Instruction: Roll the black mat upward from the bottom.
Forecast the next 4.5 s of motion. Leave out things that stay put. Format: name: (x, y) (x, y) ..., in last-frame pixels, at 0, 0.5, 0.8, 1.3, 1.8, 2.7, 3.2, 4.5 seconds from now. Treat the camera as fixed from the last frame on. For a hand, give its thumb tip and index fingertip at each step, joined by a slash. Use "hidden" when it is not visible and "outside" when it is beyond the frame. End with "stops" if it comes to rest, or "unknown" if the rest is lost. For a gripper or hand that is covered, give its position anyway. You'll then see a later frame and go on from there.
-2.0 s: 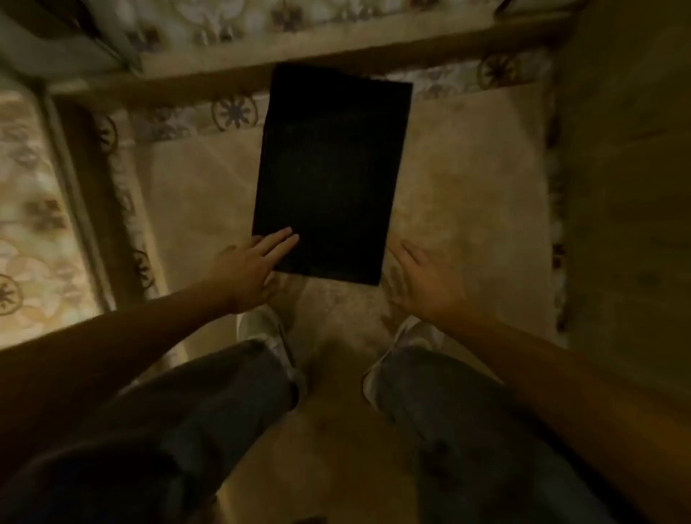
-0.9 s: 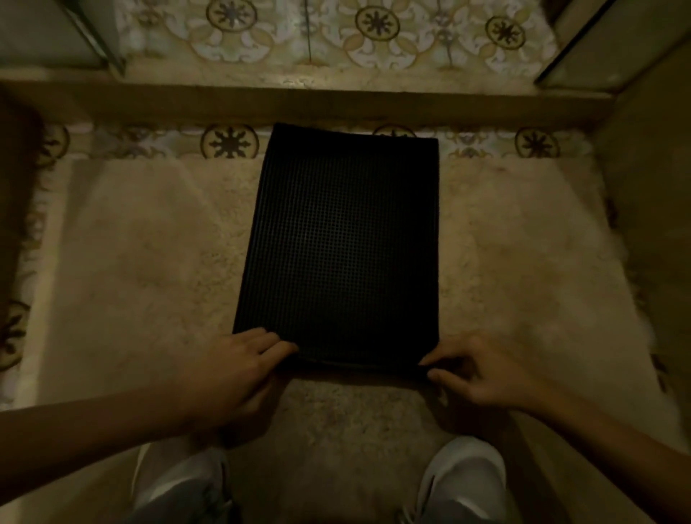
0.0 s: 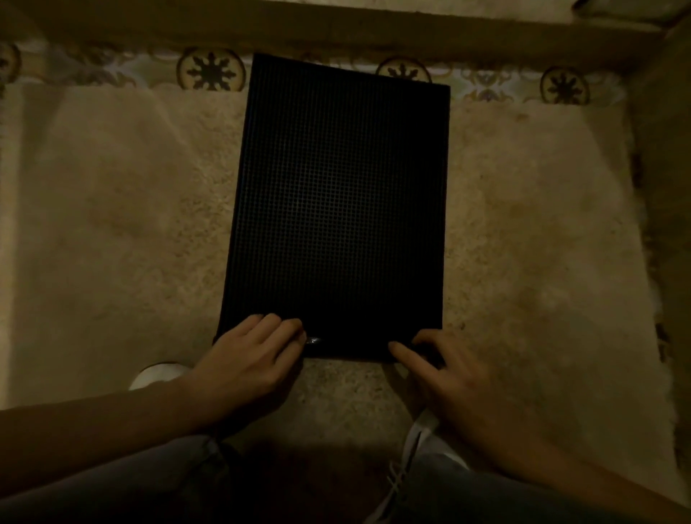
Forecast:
black rubber mat: (339, 207) (338, 203) (340, 198) (341, 194) (341, 191) (342, 186) (343, 183) (346, 171)
left hand: (296, 341)/(297, 333) (308, 350)/(320, 319) (302, 357)/(323, 316) (312, 336)/(316, 312) (299, 321)/(329, 303) (319, 304)/(325, 279) (318, 283)/(317, 258) (335, 230)/(312, 223)
right hand: (427, 366)/(403, 334) (391, 346)/(383, 322) (387, 347)/(383, 326) (387, 339)/(383, 315) (391, 332)/(375, 304) (395, 287)/(390, 275) (362, 259)/(371, 266) (361, 206)/(375, 220)

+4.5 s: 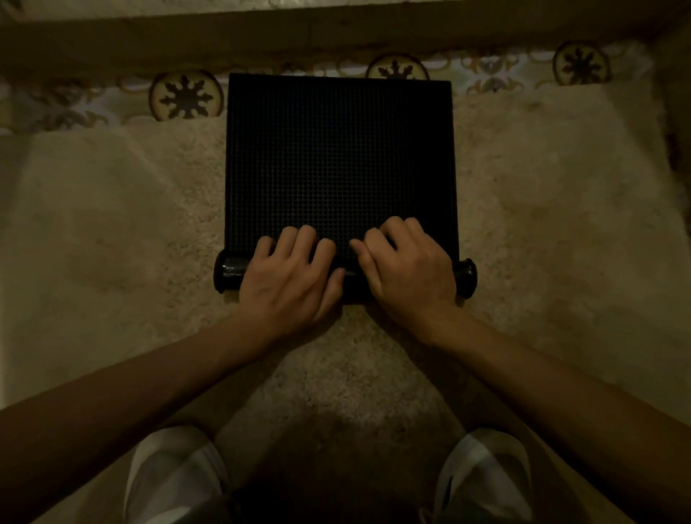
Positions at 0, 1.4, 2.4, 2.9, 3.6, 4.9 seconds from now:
black rubber mat: (342, 192) (343, 163) (343, 142) (343, 133) (345, 120) (345, 112)
left hand: (336, 263)/(310, 256) (341, 210)/(314, 199) (342, 141)/(322, 143) (347, 138)/(313, 124) (346, 150)/(309, 102) (342, 137)/(303, 77)
right hand: (362, 234)/(379, 245) (365, 183)/(376, 192) (369, 153)/(384, 147) (359, 109)/(380, 120) (378, 74)/(384, 103) (365, 66)/(383, 80)

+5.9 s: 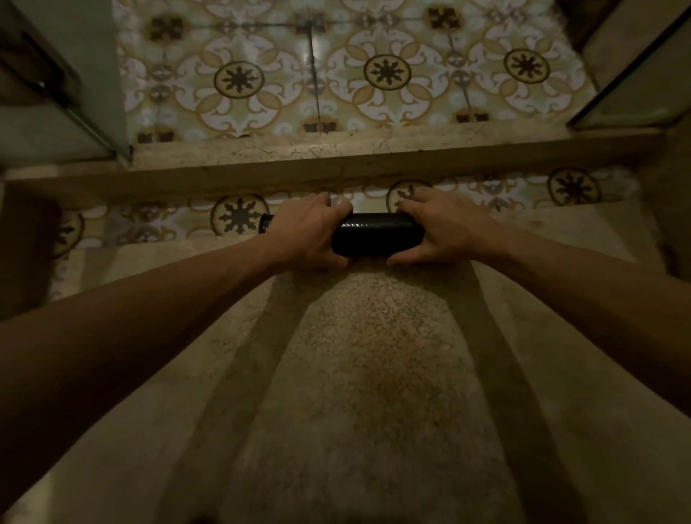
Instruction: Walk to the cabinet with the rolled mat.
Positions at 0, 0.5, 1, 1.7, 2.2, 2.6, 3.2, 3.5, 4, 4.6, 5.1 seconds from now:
black rubber mat: (369, 234) (532, 384) hidden hidden hidden hidden hidden hidden hidden hidden outside
left hand: (354, 260)/(347, 214) outside/(397, 275) unknown

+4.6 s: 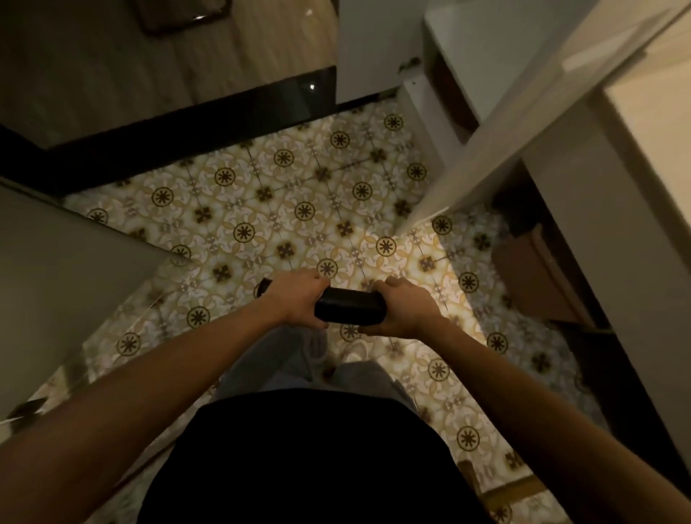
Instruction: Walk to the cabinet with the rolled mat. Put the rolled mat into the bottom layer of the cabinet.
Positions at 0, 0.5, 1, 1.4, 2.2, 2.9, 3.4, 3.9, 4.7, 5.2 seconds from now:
black rubber mat: (343, 306) (325, 160) (357, 83) (373, 66) (414, 108) (421, 106) (425, 103) stops
left hand: (327, 324)/(322, 292) (310, 173)/(310, 152) (342, 79)/(353, 67) (360, 61)/(374, 55) (402, 110)/(413, 101) (408, 105)/(427, 98) (417, 101)/(432, 93) (421, 93)/(437, 88) (411, 97)/(432, 82) (411, 98)/(432, 81)
right hand: (358, 329)/(375, 298) (337, 174)/(354, 156) (366, 103)/(382, 92) (373, 82)/(391, 82) (411, 120)/(425, 115) (418, 120)/(431, 115) (422, 117)/(437, 109) (430, 116)/(446, 107) (426, 123)/(444, 100) (423, 126)/(444, 102)

